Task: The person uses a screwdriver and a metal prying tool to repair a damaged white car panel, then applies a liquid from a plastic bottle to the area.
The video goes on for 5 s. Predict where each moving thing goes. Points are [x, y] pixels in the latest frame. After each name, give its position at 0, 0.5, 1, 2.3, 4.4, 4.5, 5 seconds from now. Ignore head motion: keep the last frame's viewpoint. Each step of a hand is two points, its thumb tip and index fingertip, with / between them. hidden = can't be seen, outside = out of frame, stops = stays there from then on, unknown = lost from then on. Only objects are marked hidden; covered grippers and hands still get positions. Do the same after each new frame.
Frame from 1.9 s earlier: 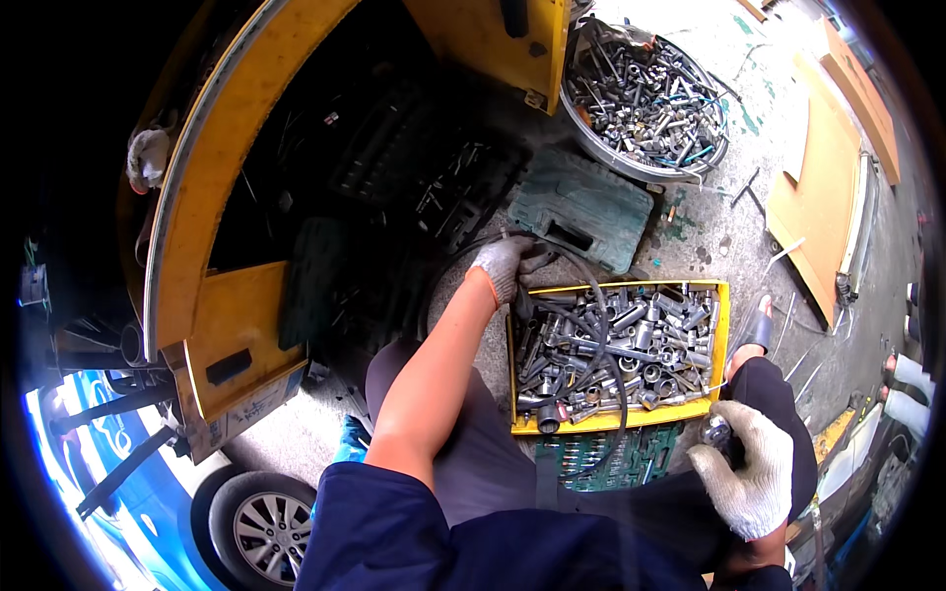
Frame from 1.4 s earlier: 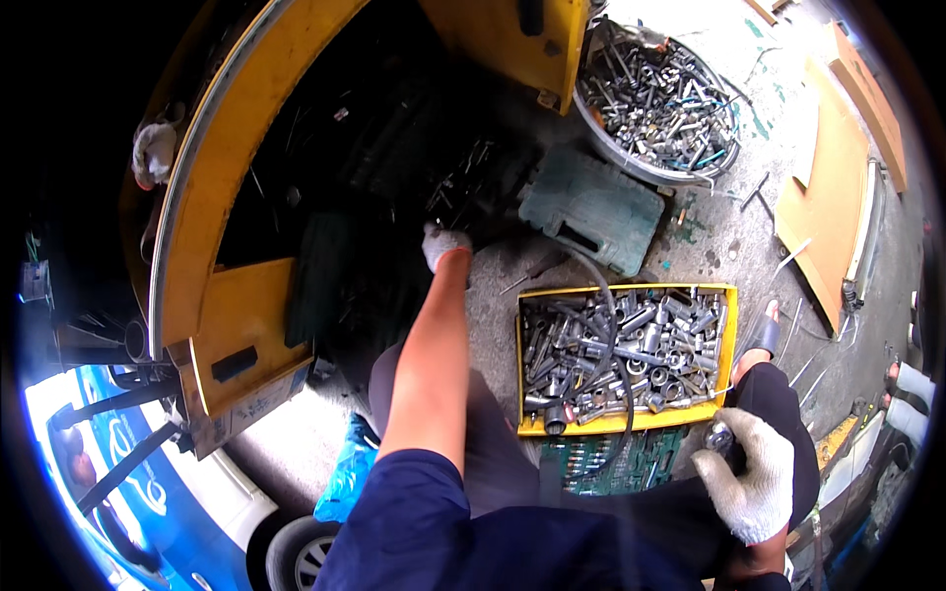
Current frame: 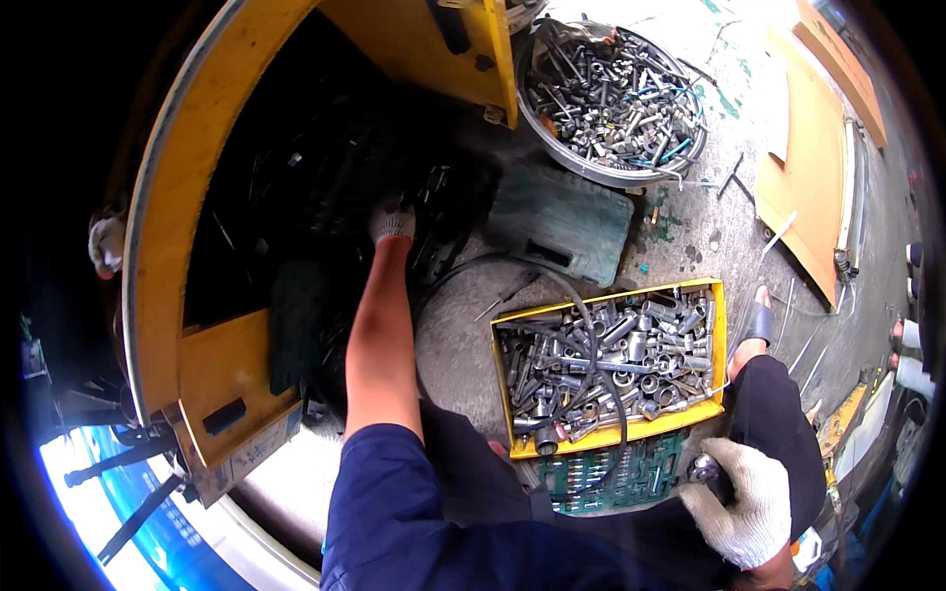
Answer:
dark-handled socket screwdriver: [510, 293] [510, 293] [510, 293] [523, 380] hidden hidden hidden
metal ratchet wrench: [704, 471] [706, 468] [707, 469] [670, 478] hidden hidden hidden
left hand: [406, 203]/[399, 194] [402, 198]/[407, 188] [497, 249]/[472, 197] [517, 274]/[521, 297] unknown
right hand: [686, 489]/[710, 451] [691, 491]/[710, 452] [691, 489]/[715, 448] [657, 496]/[673, 465] unknown

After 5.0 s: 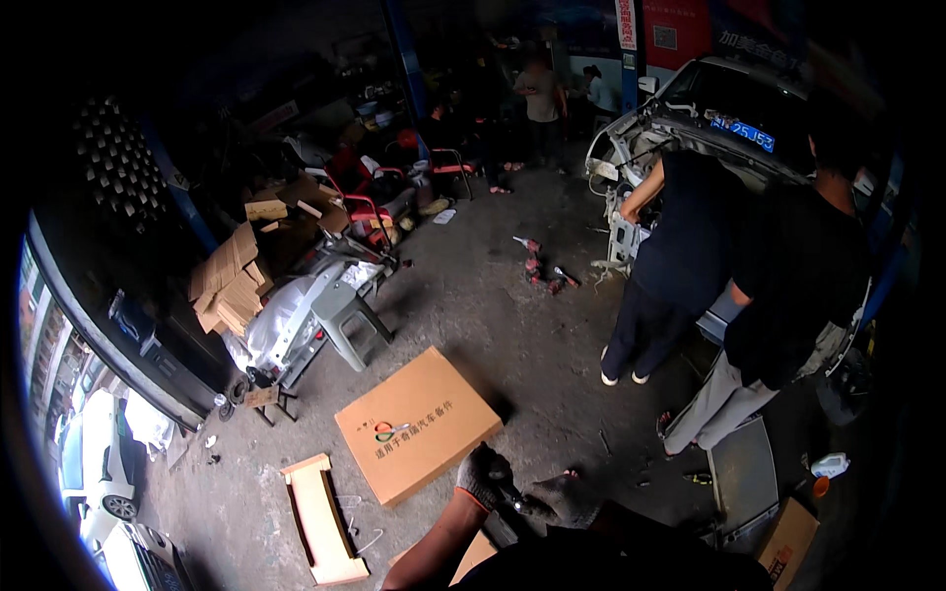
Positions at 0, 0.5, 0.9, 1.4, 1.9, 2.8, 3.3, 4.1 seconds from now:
dark-handled socket screwdriver: [514, 499] [509, 330] [503, 234] [496, 201] [500, 156] [514, 120] [551, 111] [589, 129]
metal ratchet wrench: [532, 510] hidden hidden hidden hidden [524, 127] [556, 114] [585, 121]
left hand: [486, 440]/[481, 460] [489, 333]/[498, 342] [468, 223]/[471, 223] [477, 198]/[480, 195] [488, 149]/[492, 150] [503, 113]/[506, 111] [543, 105]/[547, 106] [599, 138]/[597, 136]
right hand: [527, 509]/[524, 495] [524, 363]/[527, 347] [509, 237]/[510, 232] [499, 196]/[499, 192] [504, 158]/[504, 158] [524, 125]/[519, 128] [557, 110]/[553, 113] [582, 119]/[589, 122]

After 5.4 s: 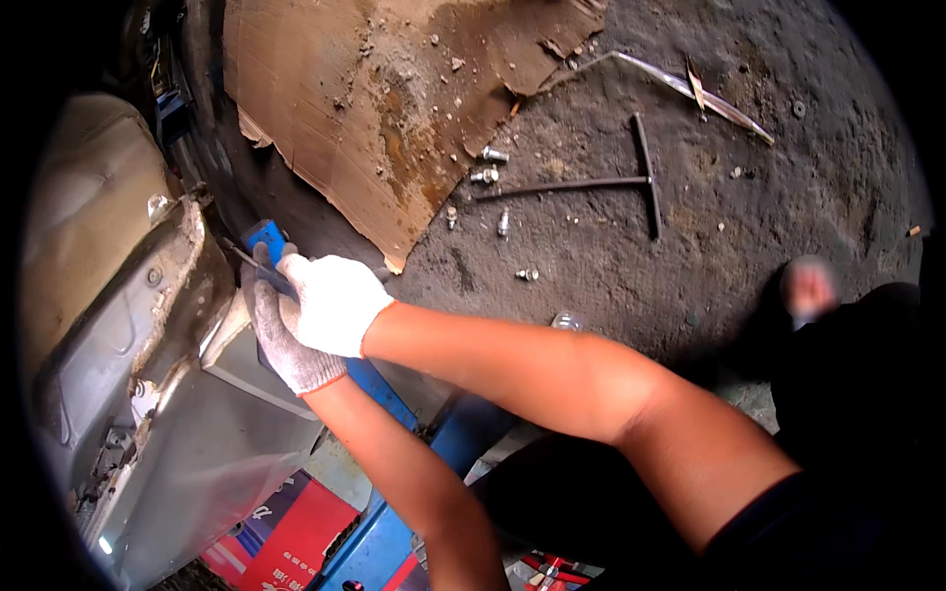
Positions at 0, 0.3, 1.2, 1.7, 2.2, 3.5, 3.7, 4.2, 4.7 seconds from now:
dark-handled socket screwdriver: [266, 273] [260, 262] [249, 250] [268, 242] [248, 243] [234, 224] [237, 224] [232, 212] [227, 199]
metal ratchet wrench: hidden hidden hidden hidden hidden hidden [323, 195] [322, 183] [321, 168]
left hand: [258, 292]/[264, 251] [249, 274]/[254, 236] [321, 354]/[303, 329] [360, 288]/[314, 285] [305, 280]/[300, 275] [377, 135]/[331, 144] [360, 183]/[338, 201] [313, 255]/[312, 256] [372, 140]/[351, 124]
right hand: [284, 303]/[291, 279] [272, 286]/[281, 253] [256, 270]/[268, 260] [276, 237]/[275, 256] [247, 225]/[264, 252] [265, 229]/[233, 201] [232, 227]/[251, 214] [220, 273]/[249, 289] [245, 196]/[254, 174]

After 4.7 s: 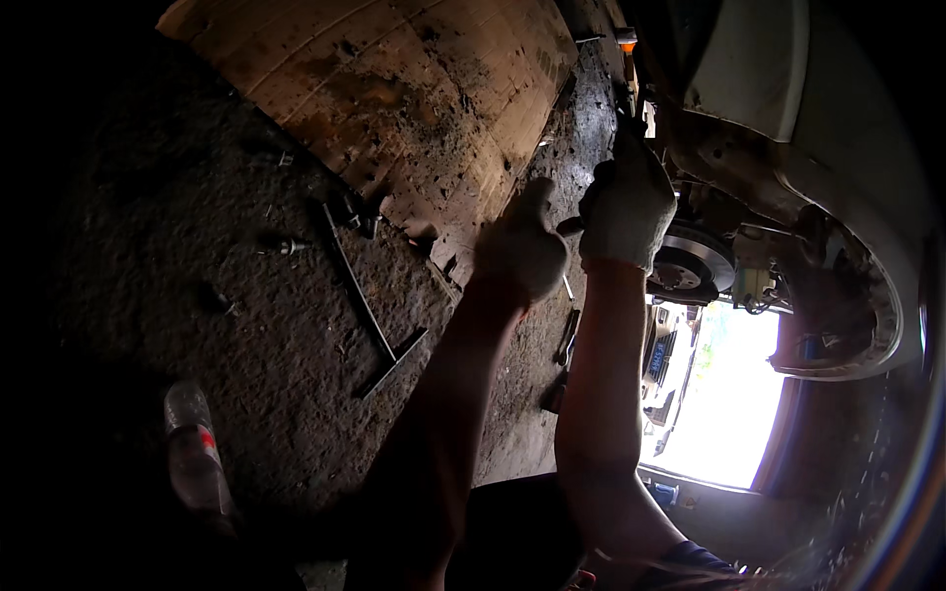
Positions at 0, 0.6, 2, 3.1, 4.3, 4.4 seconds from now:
dark-handled socket screwdriver: [624, 118] [603, 178] [532, 143] [600, 80] [626, 72] [628, 77]
small chrome socket: hidden hidden [584, 92] [630, 81] [637, 76] [638, 80]
left hand: [532, 214]/[535, 191] [574, 144]/[559, 109] [761, 143]/[788, 87] [786, 104]/[834, 124] [779, 41]/[828, 74] [779, 41]/[828, 74]
right hand: [614, 144]/[600, 144] [598, 220]/[583, 195] [527, 176]/[499, 151] [594, 93]/[570, 85] [635, 90]/[620, 62] [634, 94]/[623, 67]

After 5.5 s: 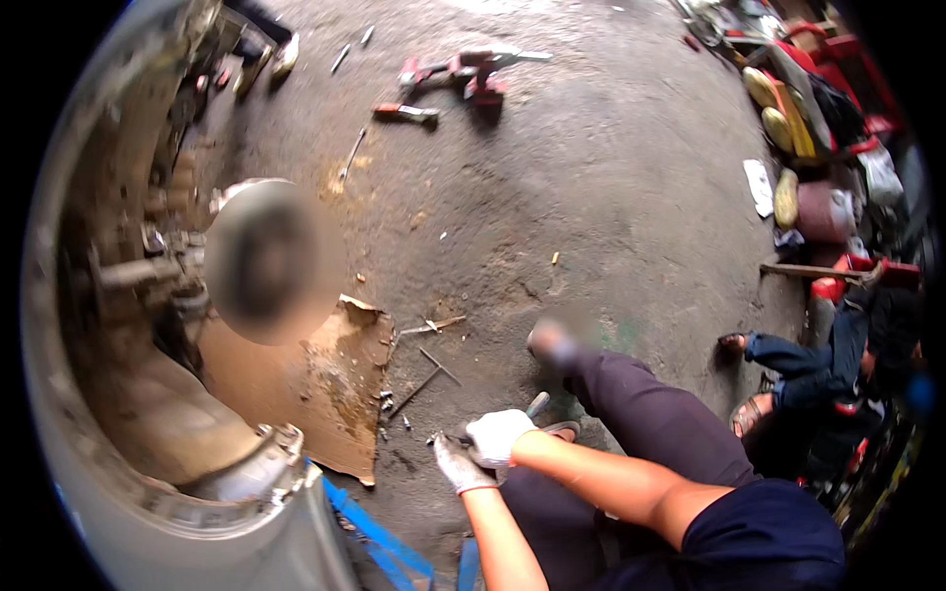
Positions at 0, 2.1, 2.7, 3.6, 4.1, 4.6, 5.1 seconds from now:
dark-handled socket screwdriver: [460, 437] hidden hidden hidden hidden outside outside

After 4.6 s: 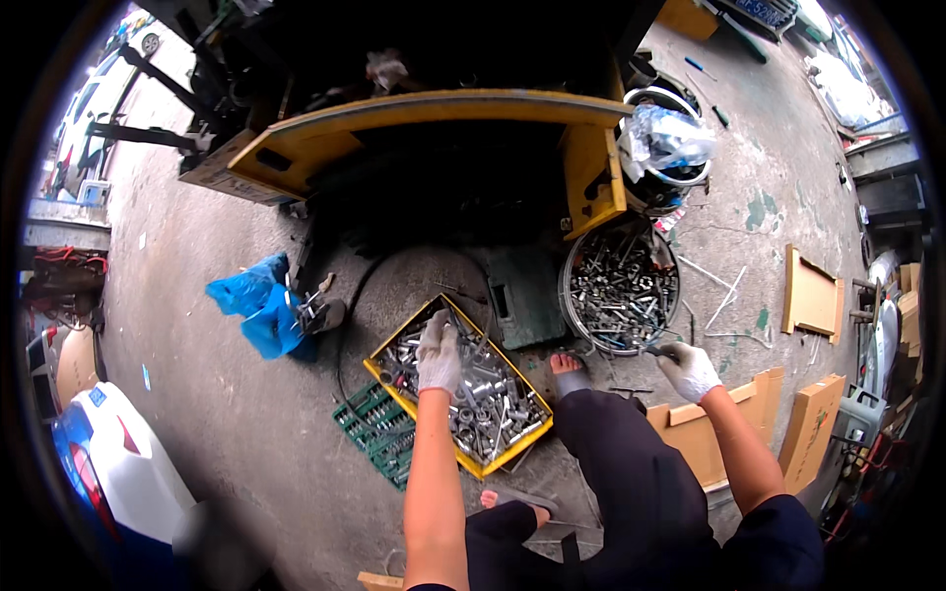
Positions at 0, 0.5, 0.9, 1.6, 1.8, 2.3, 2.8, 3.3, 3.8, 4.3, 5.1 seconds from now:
dark-handled socket screwdriver: [653, 350] [628, 324] [624, 324] [621, 324] [627, 321] [783, 363] hidden hidden hidden hidden hidden
small chrome socket: hidden hidden hidden hidden [482, 220] outside hidden hidden hidden hidden hidden
left hand: [448, 327]/[444, 314] [476, 196]/[469, 193] [474, 184]/[467, 174] [478, 193]/[477, 182] [481, 224]/[483, 213] outside unknown
right hand: [663, 360]/[663, 352] [635, 333]/[636, 325] [632, 335]/[632, 327] [628, 334]/[628, 325] [635, 332]/[635, 322] [832, 410]/[788, 365] unknown

